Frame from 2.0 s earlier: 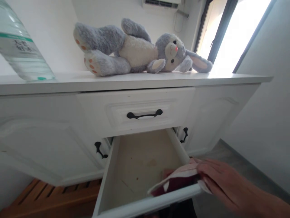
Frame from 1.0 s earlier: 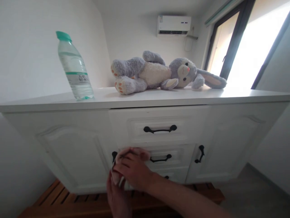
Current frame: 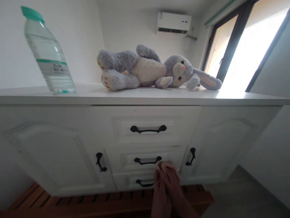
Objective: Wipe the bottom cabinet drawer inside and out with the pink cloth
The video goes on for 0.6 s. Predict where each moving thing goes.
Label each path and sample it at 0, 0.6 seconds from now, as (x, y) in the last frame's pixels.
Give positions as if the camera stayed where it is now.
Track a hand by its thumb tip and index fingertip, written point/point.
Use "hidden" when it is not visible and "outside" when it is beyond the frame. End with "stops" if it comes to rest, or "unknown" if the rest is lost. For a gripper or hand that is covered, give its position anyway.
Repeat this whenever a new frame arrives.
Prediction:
pink patterned cloth: (168, 168) (119, 160)
left hand: (161, 193)/(162, 172) (116, 176)/(114, 162)
right hand: (163, 178)/(158, 170) (114, 164)/(114, 158)

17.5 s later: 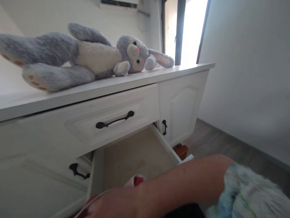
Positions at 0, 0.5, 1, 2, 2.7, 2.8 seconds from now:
pink patterned cloth: hidden (207, 155) (96, 166) (149, 147) (111, 155) (118, 149)
white drawer with black handle: (143, 179) (134, 171) (124, 146) stops

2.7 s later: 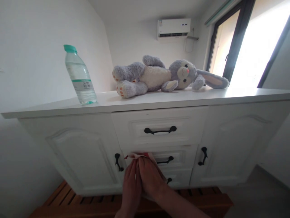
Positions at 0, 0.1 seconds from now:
pink patterned cloth: (144, 160) (150, 157)
left hand: (135, 169)/(135, 161) (147, 167)/(147, 158)

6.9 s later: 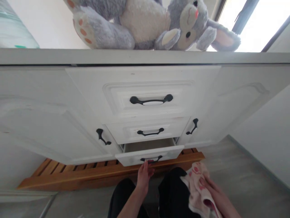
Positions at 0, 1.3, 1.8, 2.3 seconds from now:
pink patterned cloth: (199, 189) hidden (125, 154) (171, 151)
white drawer with black handle: (151, 157) (149, 148) stops

